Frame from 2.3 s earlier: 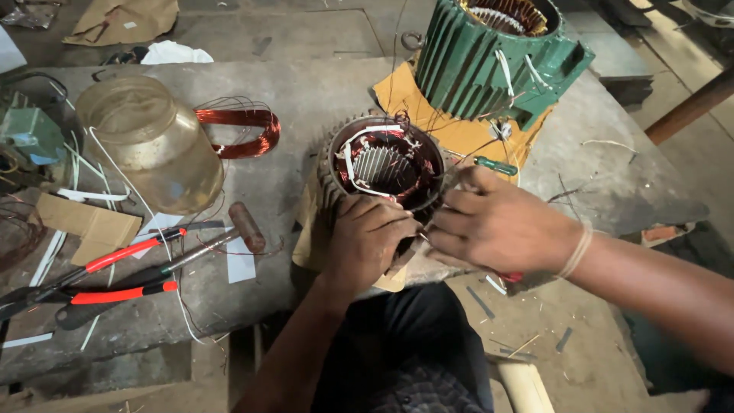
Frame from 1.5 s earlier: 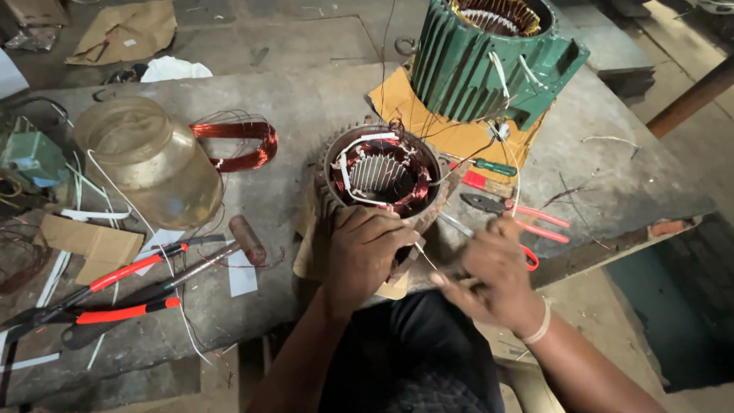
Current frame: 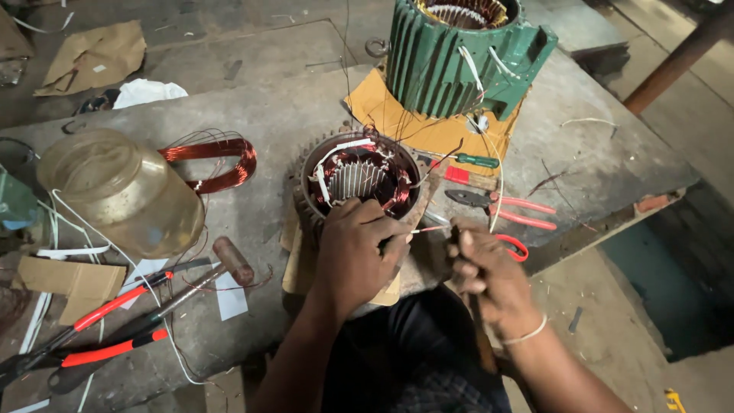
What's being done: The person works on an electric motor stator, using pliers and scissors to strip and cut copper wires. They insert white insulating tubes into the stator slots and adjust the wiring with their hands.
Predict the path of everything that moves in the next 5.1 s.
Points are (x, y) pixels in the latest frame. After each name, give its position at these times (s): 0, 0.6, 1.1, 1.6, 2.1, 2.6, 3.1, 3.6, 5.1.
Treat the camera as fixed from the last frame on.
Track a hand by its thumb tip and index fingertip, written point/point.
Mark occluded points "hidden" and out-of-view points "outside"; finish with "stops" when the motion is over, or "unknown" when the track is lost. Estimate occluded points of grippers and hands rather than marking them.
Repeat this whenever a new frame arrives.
flat metal scraper blade with orange end: (476, 315) (467, 306) (461, 255) (467, 262) (464, 276) (458, 321) (452, 313) (476, 313) (481, 237)
left hand: (404, 236)/(405, 228) (403, 234)/(404, 231) (398, 237)/(400, 235) (383, 234)/(394, 230) (396, 238)/(398, 232) (399, 238)/(395, 234) (399, 239)/(396, 235) (399, 239)/(399, 233) (392, 241)/(400, 236)
right hand: (454, 236)/(441, 225) (445, 253)/(439, 226) (418, 266)/(419, 231) (419, 258)/(420, 241) (442, 250)/(439, 227) (436, 258)/(418, 229) (436, 246)/(422, 231) (454, 269)/(443, 243) (424, 265)/(440, 247)

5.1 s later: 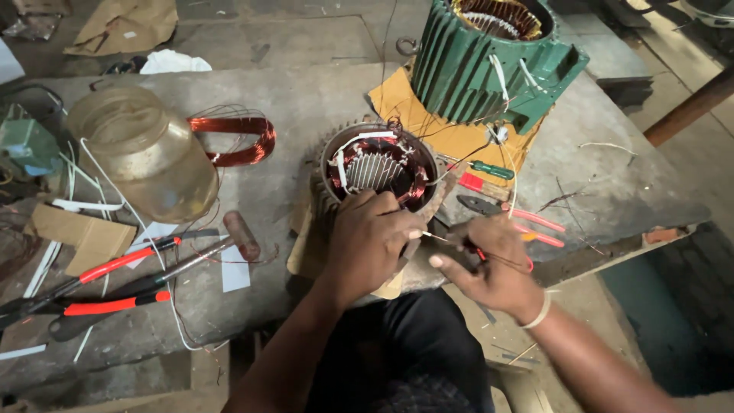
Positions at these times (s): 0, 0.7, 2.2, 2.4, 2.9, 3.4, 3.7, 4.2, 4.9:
flat metal scraper blade with orange end: (499, 239) (502, 245) (459, 310) (449, 311) (486, 307) (504, 252) (485, 211) (484, 216) (457, 310)
left hand: (410, 232)/(419, 228) (412, 238)/(418, 235) (420, 232)/(417, 227) (420, 232)/(415, 229) (418, 234)/(417, 228) (417, 247)/(418, 236) (408, 241)/(417, 237) (405, 237)/(416, 237) (422, 238)/(416, 231)
right hand: (438, 261)/(457, 245) (446, 270)/(460, 267) (448, 260)/(439, 230) (447, 245)/(438, 234) (486, 242)/(473, 226) (454, 248)/(455, 238) (436, 252)/(449, 236) (436, 259)/(450, 245) (452, 262)/(435, 235)

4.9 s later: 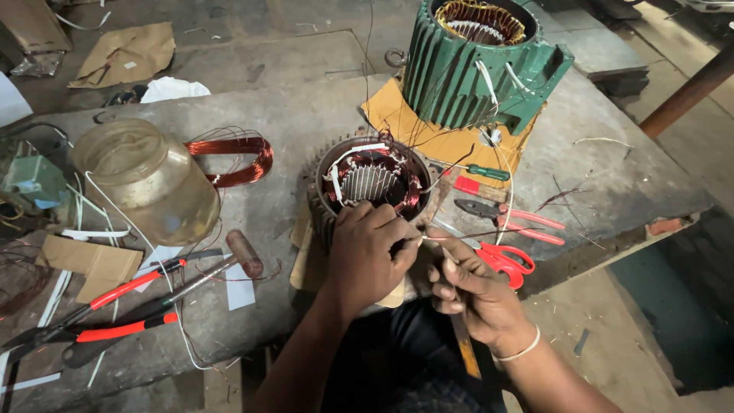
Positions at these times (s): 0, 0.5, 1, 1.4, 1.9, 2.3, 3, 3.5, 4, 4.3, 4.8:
flat metal scraper blade with orange end: (456, 312) (469, 307) (463, 254) (463, 264) (480, 248) (475, 256) (459, 319) (474, 331) (479, 321) (497, 280) (480, 244)
left hand: (416, 243)/(410, 238) (412, 237)/(412, 233) (402, 239)/(407, 236) (399, 237)/(406, 234) (401, 241)/(409, 239) (402, 243)/(405, 242) (409, 237)/(408, 235) (409, 241)/(411, 232) (408, 244)/(408, 235) (407, 248)/(413, 241) (397, 249)/(408, 245)
right hand: (449, 266)/(431, 239) (453, 255)/(446, 234) (429, 263)/(423, 238) (432, 268)/(429, 245) (450, 264)/(434, 246) (441, 269)/(423, 259) (436, 266)/(430, 234) (456, 270)/(443, 239) (467, 263)/(453, 255) (462, 261)/(459, 259) (438, 280)/(455, 274)

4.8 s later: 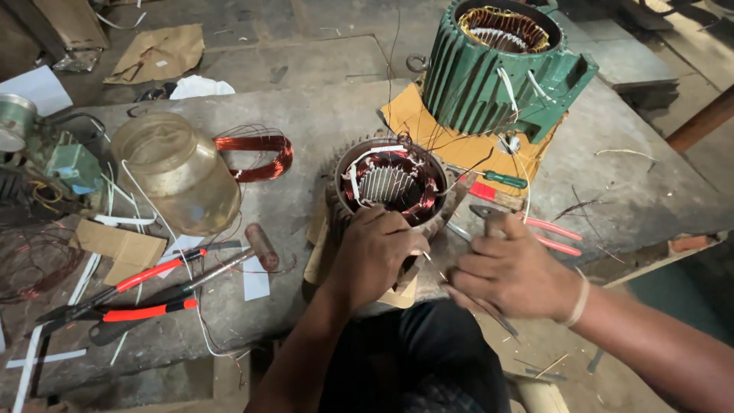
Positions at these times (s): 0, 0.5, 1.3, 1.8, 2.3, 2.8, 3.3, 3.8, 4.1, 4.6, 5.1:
flat metal scraper blade with orange end: (495, 247) (467, 265) (480, 258) (524, 272) (528, 224) (546, 181) (541, 199) (532, 229) (548, 212) (520, 191) (554, 189)
left hand: (411, 248)/(422, 245) (421, 252)/(427, 241) (420, 234)/(422, 229) (415, 232)/(423, 225) (465, 201)/(473, 201) (462, 210)/(465, 209) (457, 212)/(460, 217) stops
right hand: (452, 281)/(469, 276) (434, 259)/(444, 263) (448, 257)/(441, 228) (489, 268)/(484, 242) (501, 220)/(499, 213) (484, 223)/(491, 218) (477, 242)/(498, 237) (474, 243)/(494, 250) (472, 246)/(500, 249) (495, 242)/(499, 233) (485, 246)/(496, 234)

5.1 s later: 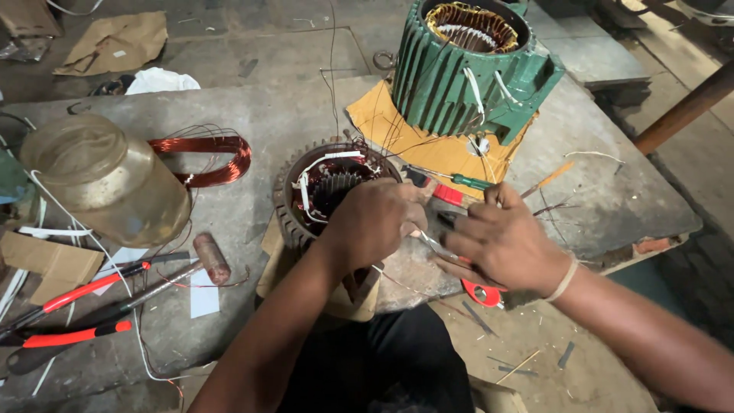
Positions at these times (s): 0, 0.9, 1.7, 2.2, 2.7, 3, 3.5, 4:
flat metal scraper blade with orange end: (513, 201) (507, 294) (449, 310) (453, 312) (456, 311) (457, 312) (463, 317) (467, 307)
left hand: (414, 230)/(419, 227) (420, 226)/(427, 224) (423, 225)/(420, 224) (428, 222)/(428, 221) (424, 223)/(425, 223) stops
right hand: (442, 260)/(452, 248) (482, 281)/(471, 258) (450, 250)/(440, 232) (450, 247)/(437, 227) (465, 245)/(454, 228) (469, 244)/(457, 229) (456, 244)/(446, 246) (448, 263)/(451, 228)

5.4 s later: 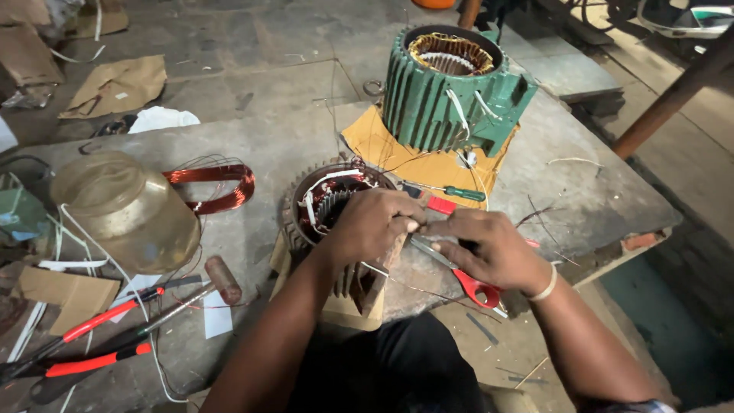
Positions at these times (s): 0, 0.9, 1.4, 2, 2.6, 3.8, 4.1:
flat metal scraper blade with orange end: (476, 244) (470, 258) (480, 254) (504, 194) (482, 228) (460, 303) (454, 302)
brown motor stator with copper windings: (342, 224) (352, 225) (357, 220) (349, 223) stops
left hand: (413, 227)/(426, 219) (421, 229)/(427, 224) (425, 232)/(427, 229) (417, 242)/(419, 232) (423, 240)/(425, 229) (423, 233)/(426, 224) (424, 231)/(425, 225)
right hand: (450, 255)/(434, 240) (424, 246)/(441, 244) (429, 251)/(455, 258) (438, 257)/(451, 241) (449, 264)/(451, 258) (435, 254)/(430, 233) (439, 260)/(440, 237)

